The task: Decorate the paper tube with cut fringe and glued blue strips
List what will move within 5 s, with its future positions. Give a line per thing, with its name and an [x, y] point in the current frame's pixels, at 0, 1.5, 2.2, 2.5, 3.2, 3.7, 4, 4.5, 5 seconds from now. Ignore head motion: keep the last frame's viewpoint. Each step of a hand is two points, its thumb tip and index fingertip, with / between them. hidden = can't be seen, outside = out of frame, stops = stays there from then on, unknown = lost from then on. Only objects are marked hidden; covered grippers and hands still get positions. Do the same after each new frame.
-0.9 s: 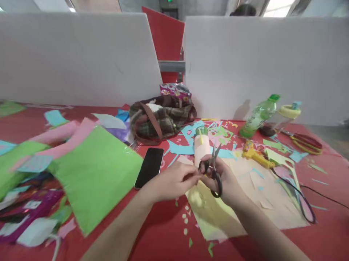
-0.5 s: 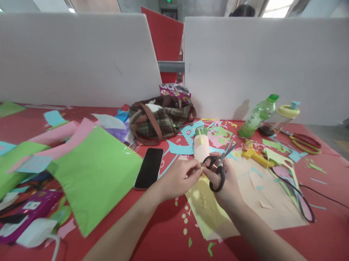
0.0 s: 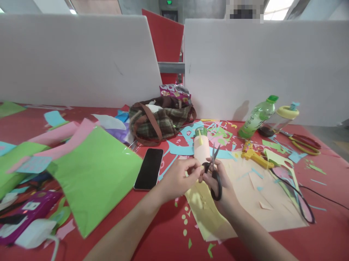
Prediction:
black-handled scissors: [212, 173] [207, 185] [206, 185] [204, 185] [201, 191] [213, 181] [212, 185] [219, 178] [210, 184]
tiny yellow paper piece: [203, 170] [203, 168] [202, 168] [199, 169] [192, 171] [198, 187] [199, 189] [205, 182] [201, 171]
left hand: [202, 170]/[200, 181] [201, 169]/[199, 180] [200, 169]/[196, 180] [198, 170]/[193, 180] [189, 175]/[182, 182] [193, 189]/[186, 195] [194, 194]/[189, 199] [202, 185]/[201, 193] [200, 172]/[198, 181]
right hand: [204, 175]/[208, 163] [205, 191]/[204, 182] [204, 194]/[204, 184] [203, 194]/[203, 184] [196, 199]/[199, 190] [203, 187]/[209, 175] [201, 190]/[207, 176] [207, 183]/[215, 172] [204, 189]/[206, 179]

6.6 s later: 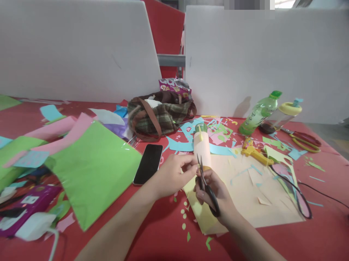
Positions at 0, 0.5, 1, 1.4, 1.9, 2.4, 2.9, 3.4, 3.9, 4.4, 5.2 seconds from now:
black-handled scissors: [204, 185] [202, 188] [208, 180] [214, 182] [217, 178] [219, 178] [207, 185] [206, 184] [206, 184] [207, 184] [205, 186]
tiny yellow paper piece: [198, 167] [192, 168] [195, 176] [199, 185] [201, 181] [205, 171] [202, 166] [202, 166] [203, 166] [203, 166] [200, 167]
left hand: [196, 167]/[195, 177] [190, 171]/[184, 178] [191, 177]/[184, 185] [194, 188]/[190, 196] [197, 181]/[197, 190] [204, 176]/[200, 184] [201, 168]/[200, 176] [200, 167]/[197, 177] [201, 168]/[199, 177] [202, 169]/[199, 177] [199, 169]/[196, 178]
right hand: [198, 192]/[201, 181] [194, 195]/[198, 182] [201, 186]/[207, 174] [201, 185]/[208, 172] [204, 182]/[212, 171] [207, 180]/[214, 169] [198, 190]/[203, 181] [197, 189]/[202, 181] [197, 189]/[203, 182] [198, 188]/[204, 183] [196, 191]/[202, 183]

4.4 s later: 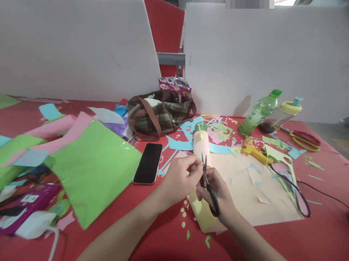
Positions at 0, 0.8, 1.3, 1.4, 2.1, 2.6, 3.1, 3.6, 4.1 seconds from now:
black-handled scissors: [207, 183] [204, 185] [201, 187] [200, 187] [206, 176] [219, 175] [222, 183] [219, 189] [217, 189]
tiny yellow paper piece: [203, 165] [200, 166] [192, 168] [190, 168] [191, 168] [195, 172] [209, 184] [206, 194] [204, 193]
left hand: [201, 168]/[198, 176] [198, 168]/[195, 176] [190, 170]/[185, 178] [188, 170]/[185, 178] [189, 166]/[188, 174] [195, 172]/[193, 179] [208, 186]/[205, 193] [210, 196]/[206, 198] [205, 194]/[201, 199]
right hand: [197, 187]/[203, 182] [196, 190]/[201, 182] [192, 193]/[198, 185] [191, 192]/[196, 185] [198, 180]/[205, 176] [210, 178]/[215, 170] [210, 186]/[220, 175] [209, 195]/[216, 183] [206, 193]/[213, 183]

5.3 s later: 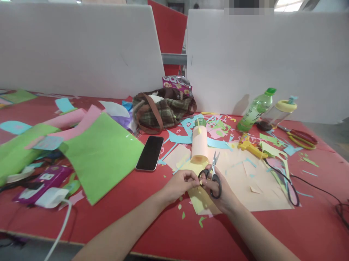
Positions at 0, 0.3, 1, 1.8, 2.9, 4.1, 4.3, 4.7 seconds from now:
black-handled scissors: [212, 175] [212, 175] [212, 176] [212, 175] [209, 176] [227, 165] [232, 167] [231, 168]
tiny yellow paper piece: [201, 183] [201, 182] [201, 184] [199, 179] [194, 180] [191, 181] hidden hidden
left hand: [204, 184]/[198, 185] [204, 183]/[198, 185] [203, 185]/[196, 186] [202, 179]/[199, 183] [195, 180]/[195, 183] [190, 184]/[191, 184] [202, 190]/[205, 180] [204, 182]/[201, 186]
right hand: [203, 183]/[208, 170] [202, 182]/[207, 170] [203, 184]/[208, 171] [202, 180]/[209, 170] [201, 182]/[207, 172] [215, 170]/[224, 162] [220, 170]/[228, 162] [222, 170]/[229, 163]

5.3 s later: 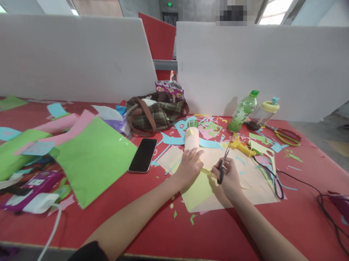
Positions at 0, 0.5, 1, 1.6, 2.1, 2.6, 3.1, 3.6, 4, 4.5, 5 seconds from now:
black-handled scissors: [222, 166] [220, 171] [211, 175] [209, 176] [209, 175] [211, 174] stops
yellow paper strip: [204, 170] [197, 169] [195, 169] [196, 171] [196, 170] [197, 171] [196, 172] [197, 173] [199, 176] stops
left hand: [200, 167]/[200, 168] [194, 169]/[194, 170] [197, 172]/[195, 171] [198, 174]/[192, 175] [197, 173]/[194, 173] [200, 178]/[197, 172] [200, 177]/[192, 181] [201, 177]/[194, 181] [202, 178]/[196, 184] [201, 178]/[199, 183] [203, 179]/[199, 183]
right hand: [213, 168]/[220, 161] [209, 172]/[217, 165] [202, 178]/[209, 169] stops

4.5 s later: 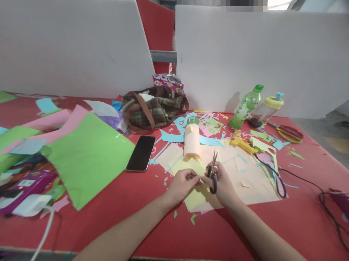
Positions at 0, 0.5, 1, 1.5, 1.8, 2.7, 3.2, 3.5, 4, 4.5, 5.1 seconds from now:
black-handled scissors: [213, 173] [213, 173] [213, 173] [213, 173] [211, 174] [202, 183] [200, 184] [199, 187] [206, 177] [204, 175] [204, 176]
yellow paper strip: [200, 177] [200, 175] [202, 173] [204, 171] [198, 165] [193, 162] [195, 162] [192, 169] hidden hidden hidden
left hand: [203, 177]/[200, 182] [204, 178]/[200, 182] [200, 179]/[198, 182] [202, 179]/[199, 182] [197, 171]/[196, 175] [193, 167]/[190, 174] [192, 169]/[187, 173] [188, 173]/[184, 174] [191, 172]/[187, 176] [194, 176]/[190, 183] [195, 179]/[192, 185]
right hand: [202, 177]/[210, 167] [203, 178]/[210, 167] [203, 178]/[210, 168] [203, 178]/[209, 169] [202, 177]/[207, 168] [197, 187]/[197, 181] [196, 191]/[197, 184] [195, 193]/[196, 186] [203, 181]/[203, 171] [194, 179]/[203, 168] [195, 179]/[203, 168]

